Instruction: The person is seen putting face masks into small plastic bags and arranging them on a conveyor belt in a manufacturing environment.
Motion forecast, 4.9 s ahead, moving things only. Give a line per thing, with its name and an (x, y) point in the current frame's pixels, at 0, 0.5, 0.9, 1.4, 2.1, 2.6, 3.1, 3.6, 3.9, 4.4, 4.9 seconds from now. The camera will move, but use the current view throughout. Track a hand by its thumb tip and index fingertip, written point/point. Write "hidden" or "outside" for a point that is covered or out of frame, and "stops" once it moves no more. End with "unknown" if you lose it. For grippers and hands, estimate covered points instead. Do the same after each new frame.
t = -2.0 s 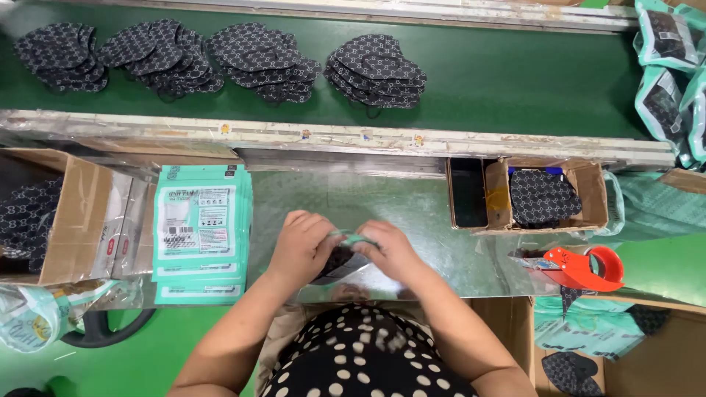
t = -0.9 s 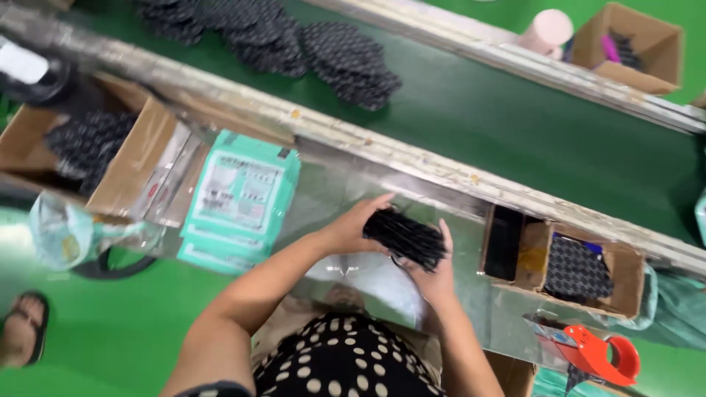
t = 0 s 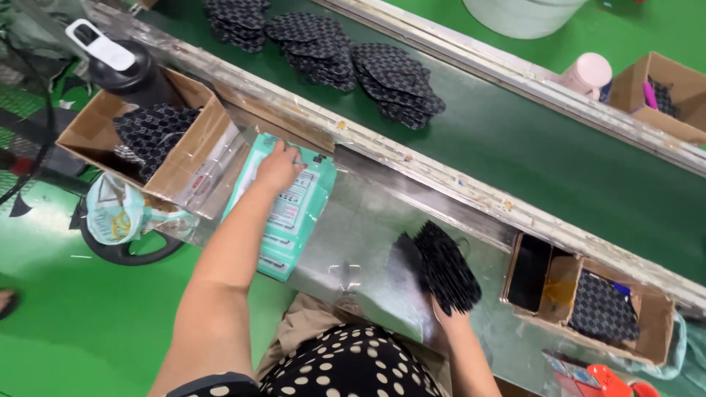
stack of black patterned masks: (446, 268) (452, 253) (446, 277) (442, 273) (384, 282) (383, 297) (447, 262) hidden hidden hidden hidden
stack of black patterned masks: (397, 84) (397, 84) (397, 84) (397, 84) (397, 84) (397, 84) (397, 84) (397, 84) (487, 146) (463, 240) (421, 267)
teal plastic mask bag: (282, 190) (381, 211) (396, 223) (377, 261) (378, 272) (389, 290) (453, 262) hidden hidden hidden hidden
left hand: (304, 167)/(296, 161) (377, 259)/(388, 253) (393, 253)/(406, 241) (408, 247)/(406, 231) (417, 246)/(409, 243) (412, 272)/(410, 269) (417, 237)/(420, 220) (476, 167)/(490, 116) (465, 159)/(478, 154) (432, 260)/(413, 193) (391, 278)/(411, 220)
right hand: (434, 271)/(434, 253) (429, 265)/(431, 255) (420, 291)/(439, 252) (411, 283)/(414, 270) (414, 283)/(407, 277) (418, 272)/(415, 266) (505, 283)/(501, 281) (430, 273)/(432, 263) (468, 265)/(513, 252) (443, 272)/(455, 257) (404, 289)/(414, 265)

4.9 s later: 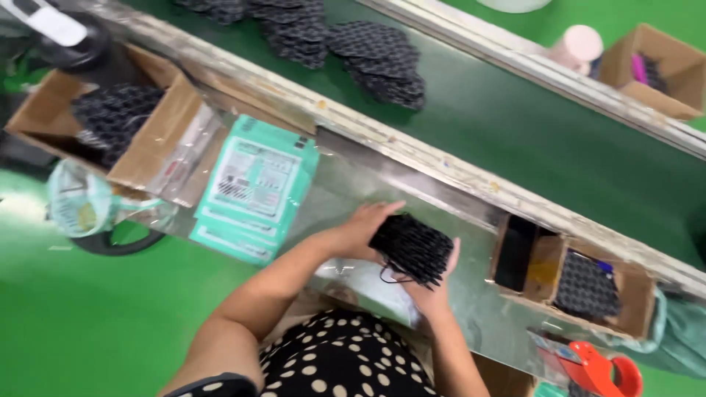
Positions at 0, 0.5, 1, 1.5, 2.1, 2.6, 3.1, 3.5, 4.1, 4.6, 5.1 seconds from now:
stack of black patterned masks: (413, 248) (409, 243) (413, 239) (421, 255) (446, 229) (412, 255) (402, 250) (385, 260) (470, 216) hidden hidden
stack of black patterned masks: (377, 63) (377, 63) (377, 63) (377, 63) (377, 63) (377, 63) (377, 63) (377, 63) (377, 63) (465, 86) (419, 225)
teal plastic mask bag: (261, 170) (261, 170) (261, 170) (264, 162) (373, 190) (365, 241) (384, 239) (386, 256) (473, 220) hidden hidden
left hand: (382, 260)/(401, 199) (335, 187)/(341, 178) (283, 144)/(272, 133) (278, 144)/(268, 135) (367, 237)/(377, 232) (398, 227)/(396, 225) (410, 225)/(409, 220) (414, 244)/(416, 237) (426, 187)/(431, 161) (463, 111)/(479, 100) (399, 249)/(416, 192)
right hand: (396, 269)/(405, 246) (409, 256)/(409, 239) (411, 254)/(414, 239) (415, 253)/(424, 241) (424, 242)/(428, 234) (391, 271)/(392, 261) (407, 263)/(401, 243) (420, 244)/(420, 239) (508, 249)/(506, 260) (435, 255)/(434, 249) (409, 253)/(456, 217)

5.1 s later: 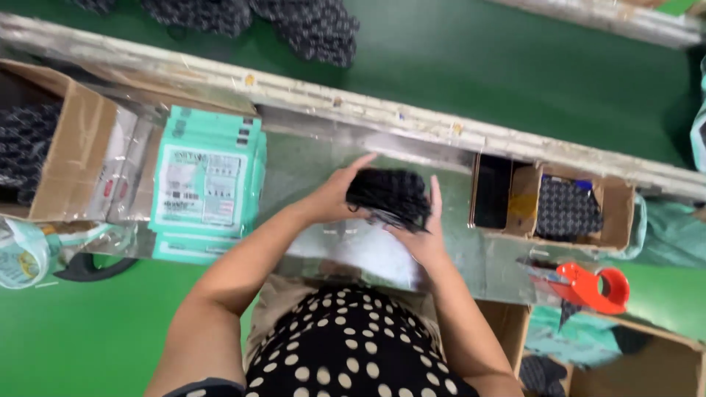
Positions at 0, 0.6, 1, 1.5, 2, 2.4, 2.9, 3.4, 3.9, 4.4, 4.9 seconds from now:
stack of black patterned masks: (389, 197) (380, 231) (373, 221) (407, 196) (378, 213) (334, 243) (340, 260) (562, 149) hidden hidden hidden
stack of black patterned masks: (312, 29) (312, 29) (312, 29) (312, 29) (312, 29) (312, 29) (312, 29) (312, 29) (436, 101) (422, 215) (430, 227)
teal plastic mask bag: (205, 176) (205, 176) (199, 173) (322, 173) (335, 237) (334, 223) (346, 246) (572, 143) hidden hidden hidden
left hand: (373, 228)/(378, 164) (305, 188)/(303, 180) (222, 157)/(208, 153) (326, 216)/(341, 207) (341, 188)/(341, 189) (351, 184)/(351, 183) (365, 221)/(360, 215) (345, 106)/(328, 70) (400, 122)/(409, 120) (408, 164)/(425, 137) (422, 86)/(417, 80)
right hand: (384, 229)/(426, 182) (386, 233)/(389, 207) (391, 233)/(388, 214) (395, 202)/(396, 198) (385, 224)/(385, 208) (369, 234)/(361, 224) (371, 226)/(369, 222) (550, 203)/(558, 185) (452, 191)/(504, 176) (413, 235)/(415, 222) (425, 242)/(428, 231)

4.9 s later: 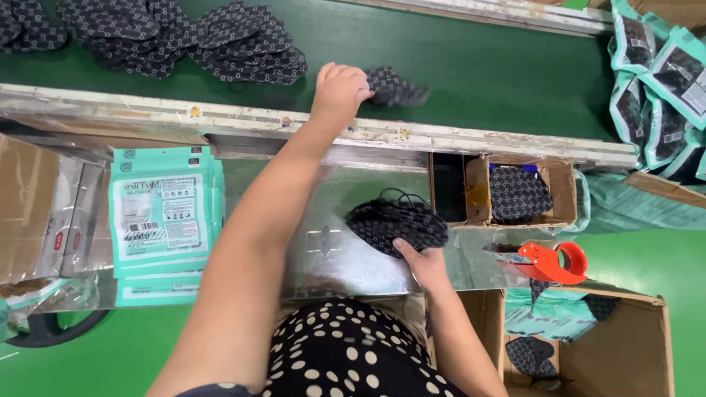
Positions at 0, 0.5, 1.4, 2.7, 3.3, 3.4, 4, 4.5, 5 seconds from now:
stack of black patterned masks: (397, 226) (353, 235) (368, 232) (347, 236) (312, 240) (326, 248) (329, 268) (330, 267) (468, 157)
teal plastic mask bag: (162, 207) (162, 207) (169, 207) (298, 245) (318, 235) (327, 237) (332, 263) (332, 261) (477, 147)
left hand: (371, 93)/(366, 89) (335, 267)/(342, 205) (179, 177)/(164, 172) (310, 217)/(309, 213) (305, 202)/(304, 199) (327, 223)/(322, 212) (342, 238)/(337, 230) (343, 243)/(338, 232) (310, 139)/(294, 111)
right hand: (399, 242)/(400, 231) (360, 250)/(393, 202) (372, 247)/(365, 235) (338, 258)/(337, 248) (344, 259)/(339, 241) (352, 250)/(353, 234) (350, 238)/(348, 233) (348, 241)/(349, 234) (483, 194)/(474, 191)

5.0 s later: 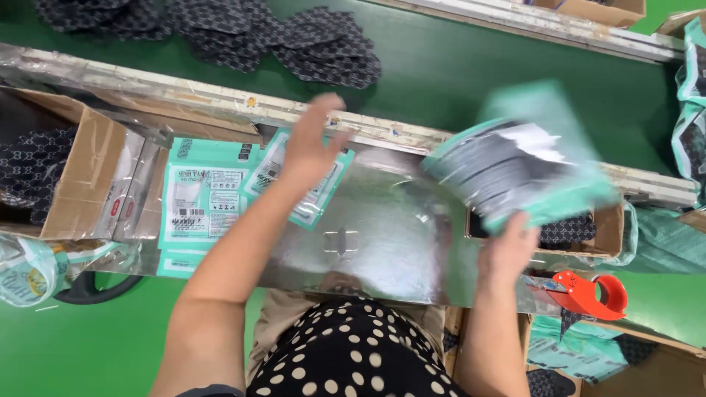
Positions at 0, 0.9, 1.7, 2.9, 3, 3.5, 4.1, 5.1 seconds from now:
stack of black patterned masks: (327, 47) (397, 207) (403, 236) (372, 232) (368, 255) (367, 255) (501, 169) hidden
stack of black patterned masks: (221, 31) (221, 31) (221, 31) (221, 31) (221, 31) (221, 31) (221, 31) (377, 212)
teal plastic mask bag: (300, 176) (300, 176) (309, 182) (353, 235) (360, 247) (373, 249) (511, 163) hidden
left hand: (351, 134)/(339, 105) (379, 235)/(382, 166) (324, 162)/(317, 149) (379, 200)/(378, 202) (394, 219)/(397, 217) (391, 231)/(391, 223) (359, 146)/(350, 114) (361, 234)/(362, 170)
right hand: (518, 208)/(508, 204) (394, 242)/(404, 216) (400, 252)/(401, 241) (388, 234)/(386, 222) (370, 253)/(371, 240) (394, 231)/(394, 225) (512, 217)/(511, 214) (378, 238)/(422, 191)

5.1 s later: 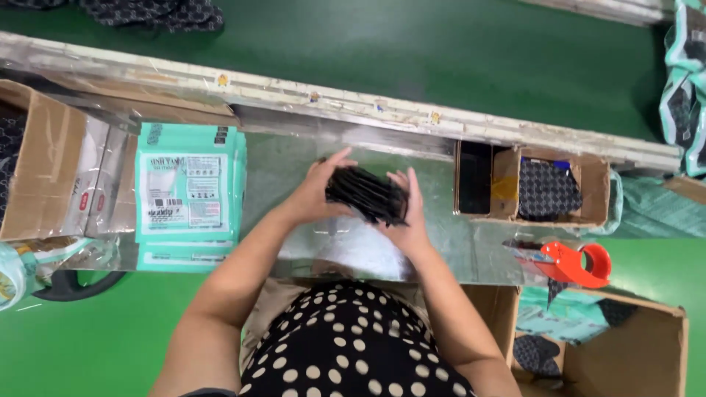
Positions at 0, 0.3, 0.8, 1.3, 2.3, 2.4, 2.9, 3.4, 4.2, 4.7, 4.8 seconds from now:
stack of black patterned masks: (367, 195) (377, 199) (390, 195) (383, 203) (362, 191) (333, 223) (337, 249) (338, 248) (644, 104) hidden hidden
stack of black patterned masks: (154, 14) (154, 14) (154, 14) (154, 14) (154, 14) (154, 14) (154, 14) (154, 14) (154, 14) (391, 117) (421, 207)
teal plastic mask bag: (186, 182) (186, 182) (186, 182) (186, 169) (318, 220) (326, 228) (343, 240) (344, 239) (640, 108) hidden hidden
left hand: (353, 218)/(350, 151) (364, 236)/(365, 161) (266, 169)/(264, 156) (219, 143)/(201, 137) (332, 171)/(329, 173) (350, 192)/(351, 195) (360, 218)/(356, 211) (357, 211)/(357, 205) (317, 79)/(290, 30) (359, 159)/(384, 145) (379, 208)/(411, 201)
right hand: (371, 220)/(413, 170) (370, 215)/(390, 176) (382, 212)/(384, 201) (388, 214)/(393, 202) (372, 210)/(370, 201) (355, 236)/(356, 227) (365, 217)/(365, 210) (367, 214)/(366, 209) (577, 189)/(578, 173) (421, 198)/(441, 167) (416, 205)/(427, 175)

